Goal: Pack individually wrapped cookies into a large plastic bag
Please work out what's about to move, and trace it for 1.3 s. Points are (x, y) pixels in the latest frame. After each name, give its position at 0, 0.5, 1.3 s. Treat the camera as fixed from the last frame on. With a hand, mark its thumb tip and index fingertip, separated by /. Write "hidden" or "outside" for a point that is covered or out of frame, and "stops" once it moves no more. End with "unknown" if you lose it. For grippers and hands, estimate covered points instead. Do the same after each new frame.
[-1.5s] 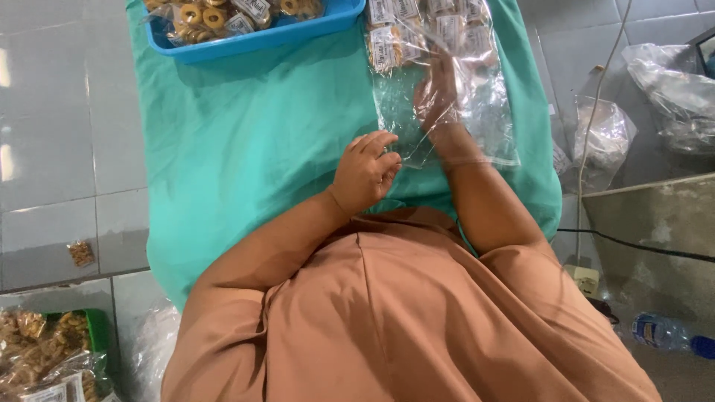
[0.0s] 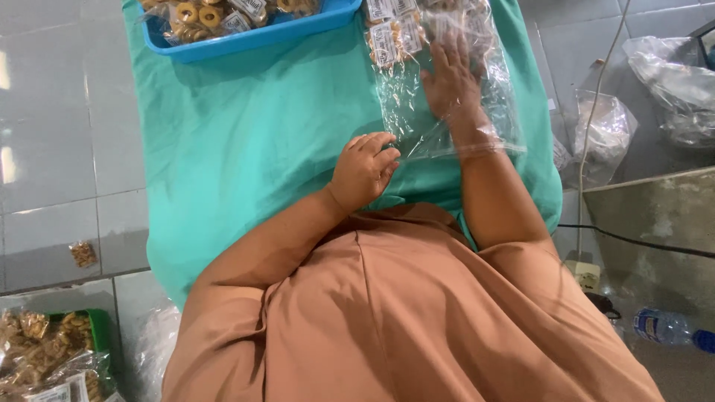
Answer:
right hand: (424, 71)/(436, 39) (441, 70)/(463, 49) (432, 71)/(440, 55)

